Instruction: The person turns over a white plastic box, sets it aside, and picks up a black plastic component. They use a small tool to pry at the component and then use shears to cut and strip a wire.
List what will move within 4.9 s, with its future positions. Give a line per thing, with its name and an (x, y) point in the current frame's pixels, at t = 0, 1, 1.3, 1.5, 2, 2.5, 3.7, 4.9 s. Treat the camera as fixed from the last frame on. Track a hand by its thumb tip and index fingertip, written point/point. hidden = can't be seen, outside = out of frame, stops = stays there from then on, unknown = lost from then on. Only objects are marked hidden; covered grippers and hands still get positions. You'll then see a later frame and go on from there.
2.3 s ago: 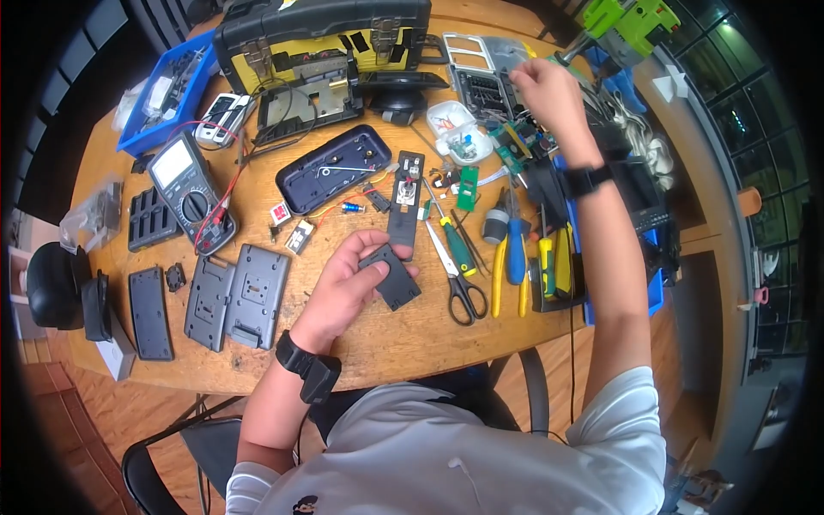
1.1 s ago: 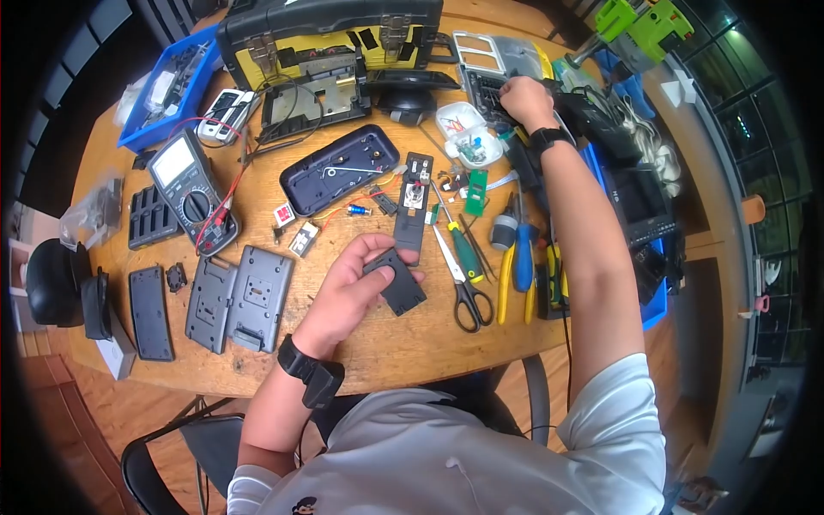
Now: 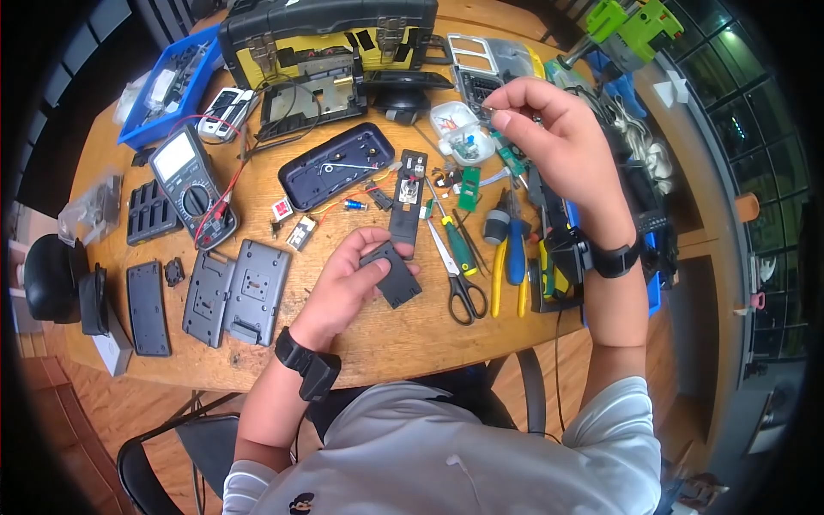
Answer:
small black plastic component: (393, 276) (385, 270) (387, 272) (383, 266) (384, 266) (388, 278) (395, 300) (387, 292)
thin metal screwdriver bit: (491, 109) (391, 257) (393, 257) (393, 260) (396, 259) hidden hidden (397, 258)
black tweezers: (471, 242) hidden hidden hidden hidden hidden hidden (481, 226)
left hand: (385, 262)/(391, 234) (388, 269)/(393, 233) (392, 270)/(394, 235) (394, 272)/(395, 236) (393, 270)/(390, 236) (393, 268)/(395, 245) (401, 275)/(407, 268) (390, 263)/(392, 261)
right hand: (495, 119)/(488, 108) (408, 266)/(408, 259) (408, 267)/(409, 260) (405, 269)/(411, 265) (407, 267)/(413, 258) (402, 265)/(407, 259) (412, 279)/(419, 277) (489, 259)/(493, 253)

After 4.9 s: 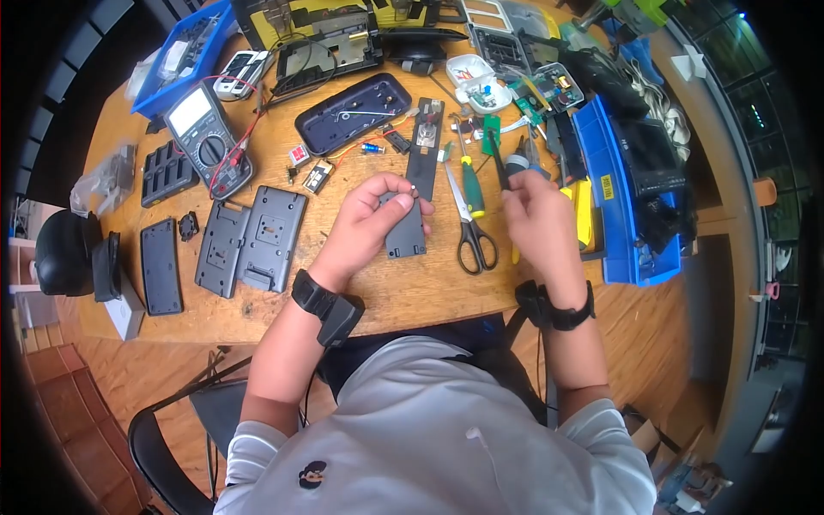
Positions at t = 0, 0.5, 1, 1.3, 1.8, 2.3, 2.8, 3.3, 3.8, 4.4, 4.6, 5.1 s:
thin metal screwdriver bit: (415, 192) hidden hidden hidden hidden hidden hidden hidden hidden hidden hidden (430, 211)
black tweezers: (500, 165) (426, 188) (420, 188) (418, 195) (418, 184) (411, 182) (409, 185) (411, 192) (414, 194) (419, 195) (420, 197) (418, 205)
left hand: (407, 197)/(410, 196) (411, 202)/(417, 199) (410, 199)/(416, 198) (408, 196)/(411, 197) (408, 195)/(411, 198) (408, 198)/(413, 197) (409, 199)/(414, 200) (411, 202)/(416, 200) (412, 202)/(418, 196) (414, 205)/(420, 201) (414, 204)/(420, 200) (410, 228)/(421, 203)
right hand: (508, 198)/(513, 192) (444, 217)/(453, 207) (452, 212)/(459, 213) (456, 217)/(460, 218) (453, 212)/(455, 209) (451, 211)/(452, 205) (443, 215)/(450, 212) (451, 221)/(454, 222) (445, 216)/(448, 200) (439, 219)/(451, 216) stops

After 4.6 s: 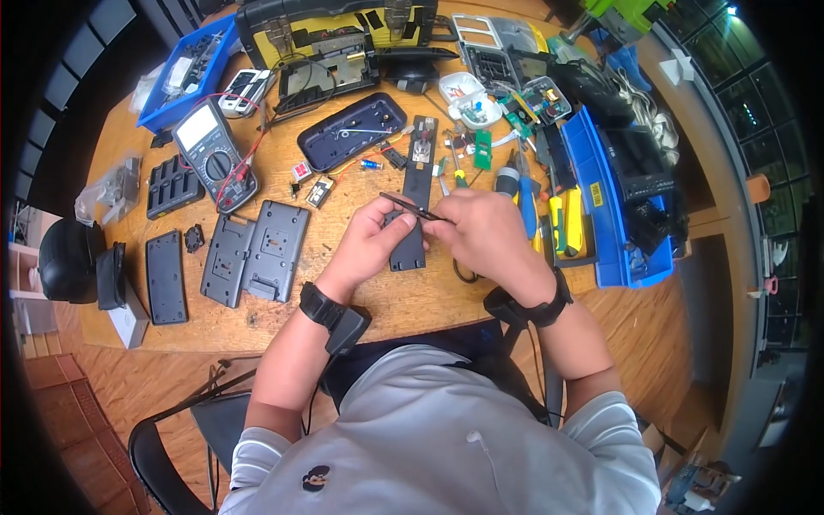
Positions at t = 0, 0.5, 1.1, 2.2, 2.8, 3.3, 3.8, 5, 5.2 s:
small black plastic component: (406, 243) (405, 248) (409, 261) (410, 250) (410, 247) stops
thin metal screwdriver bit: hidden (426, 222) (430, 238) hidden hidden (413, 204) (412, 204) hidden hidden
black tweezers: (416, 209) (415, 217) (439, 235) (412, 208) (405, 194) (414, 183) stops
left hand: (411, 216)/(416, 212) (407, 238)/(418, 215) (417, 262)/(429, 241) (419, 223)/(424, 227) (408, 216)/(410, 215) (405, 208)/(411, 208) stops
right hand: (435, 229)/(449, 225) (436, 233)/(451, 224) (450, 240)/(454, 230) (439, 234)/(440, 219) (414, 215)/(430, 213) (422, 208)/(432, 200) (420, 214)/(428, 206) (425, 225)/(430, 195) (425, 224)/(430, 195)

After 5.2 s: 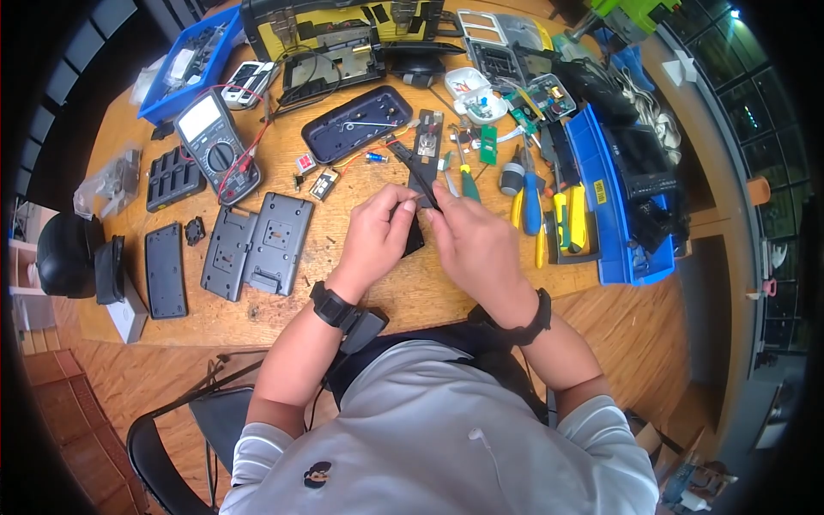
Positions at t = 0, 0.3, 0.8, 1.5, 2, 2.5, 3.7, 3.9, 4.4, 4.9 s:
black tweezers: (422, 182) (423, 183) (421, 190) (447, 184) (435, 199) (425, 199) (421, 188) (421, 186) (407, 188) (393, 187)
right hand: (433, 217)/(437, 188) (437, 214)/(442, 188) (427, 219)/(434, 201) (450, 191)/(436, 191) (442, 194)/(433, 204) (429, 217)/(419, 199) (425, 213)/(438, 213) (425, 211)/(435, 211) (423, 214)/(426, 210) (416, 216)/(419, 214)

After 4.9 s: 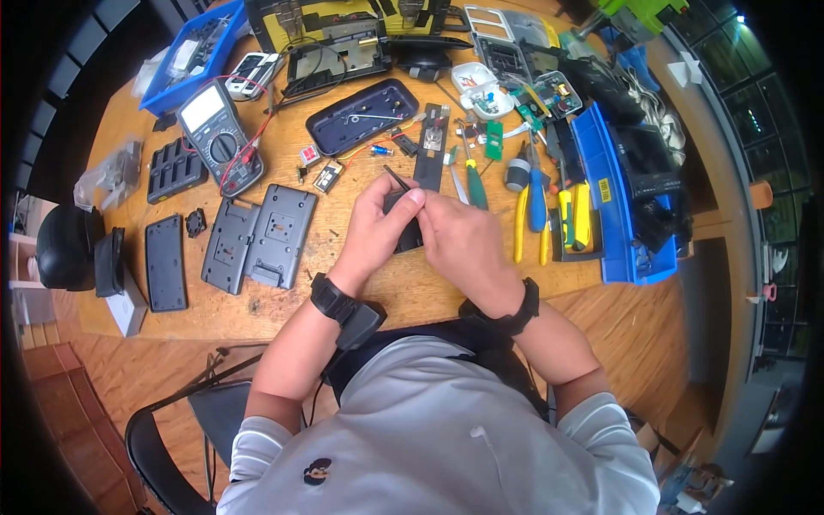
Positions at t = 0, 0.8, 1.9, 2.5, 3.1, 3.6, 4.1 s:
small black plastic component: (407, 227) (407, 232) (427, 243) (423, 259) (409, 271) (416, 240) (410, 242)
thin metal screwdriver bit: hidden hidden (453, 235) hidden hidden (481, 203) (442, 207)
black tweezers: (399, 180) hidden (440, 234) (433, 262) (426, 291) (489, 185) (446, 190)
left hand: (418, 193)/(418, 191) (425, 205)/(423, 198) (421, 244)/(447, 204) (420, 213)/(455, 233) (424, 223)/(458, 255) (412, 209)/(440, 203) (429, 211)/(434, 219)
right hand: (422, 210)/(425, 208) (429, 223)/(434, 222) (477, 239)/(464, 229) (474, 254)/(476, 246) (467, 269)/(464, 265) (487, 212)/(474, 205) (452, 216)/(441, 223)

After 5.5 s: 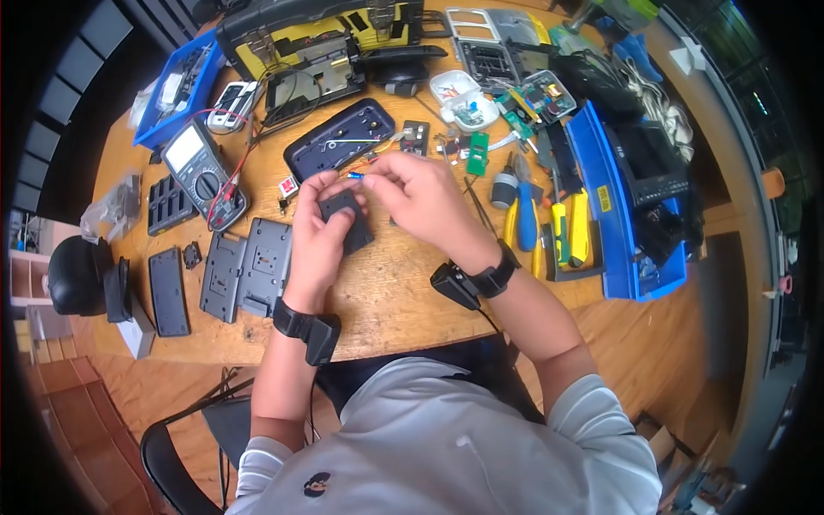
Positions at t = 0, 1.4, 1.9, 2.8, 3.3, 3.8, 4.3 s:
small black plastic component: (348, 221) (361, 205) (367, 205) (374, 209) (346, 200) (352, 202) (353, 203)
thin metal screwdriver bit: (352, 176) (379, 182) (378, 184) (401, 172) (413, 166) (415, 170) hidden
left hand: (351, 202)/(344, 176) (369, 194)/(374, 166) (375, 197)/(376, 169) (387, 205)/(388, 177) (351, 187)/(353, 157) stops
right hand: (369, 179)/(374, 179) (389, 188)/(397, 187) (390, 191)/(399, 190) (387, 190)/(400, 199) (427, 165)/(427, 164) (417, 178)/(420, 167) (420, 177)/(423, 162)

